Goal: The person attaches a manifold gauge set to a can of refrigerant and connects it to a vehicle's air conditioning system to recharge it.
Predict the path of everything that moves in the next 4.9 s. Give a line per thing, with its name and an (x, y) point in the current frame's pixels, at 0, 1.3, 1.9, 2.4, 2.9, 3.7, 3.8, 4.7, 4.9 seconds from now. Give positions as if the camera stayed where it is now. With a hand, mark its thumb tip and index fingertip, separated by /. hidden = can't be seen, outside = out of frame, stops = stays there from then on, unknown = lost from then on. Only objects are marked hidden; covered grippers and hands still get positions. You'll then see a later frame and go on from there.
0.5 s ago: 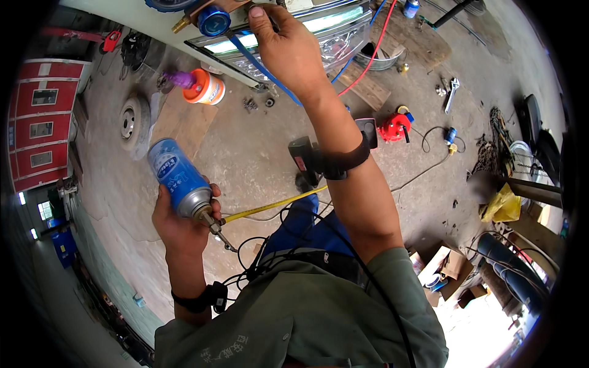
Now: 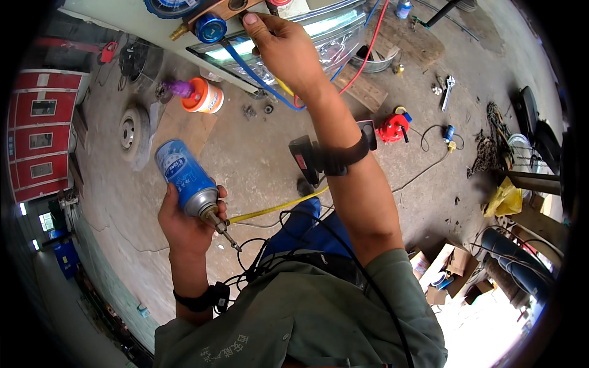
blue refrigerant can with tap valve: (186, 178) (137, 175) (72, 221) (69, 215) (93, 190) (376, 173) (404, 161) (394, 172) (382, 186)
blue manifold valve knob: (211, 29) (234, 20) (223, 25) (222, 24) (217, 27) stops
left hand: (165, 180)/(208, 178) (121, 185)/(156, 164) (73, 258)/(86, 192) (70, 257)/(76, 186) (98, 254)/(108, 145) (248, 207)/(235, 141) (243, 197)/(232, 139) unknown
right hand: (246, 21)/(252, 25) (224, 13)/(244, 35) (213, 29)/(250, 24) (218, 40)/(245, 25) (188, 254)/(176, 169) (432, 202)/(401, 138) (437, 199)/(405, 144) (440, 205)/(412, 147) (439, 204)/(411, 145)

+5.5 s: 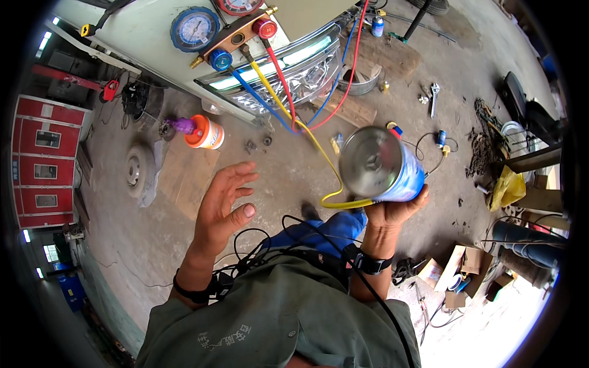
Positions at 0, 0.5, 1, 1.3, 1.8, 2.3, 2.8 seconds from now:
blue refrigerant can with tap valve: (383, 167) (365, 180) (362, 185) (345, 200) (347, 200) (338, 204) (338, 155)
right hand: (428, 189)/(393, 145) (420, 192)/(386, 147) (421, 192)/(388, 149) (410, 199)/(375, 154) (409, 199)/(377, 156) (400, 201)/(366, 156) (390, 168)/(359, 136)

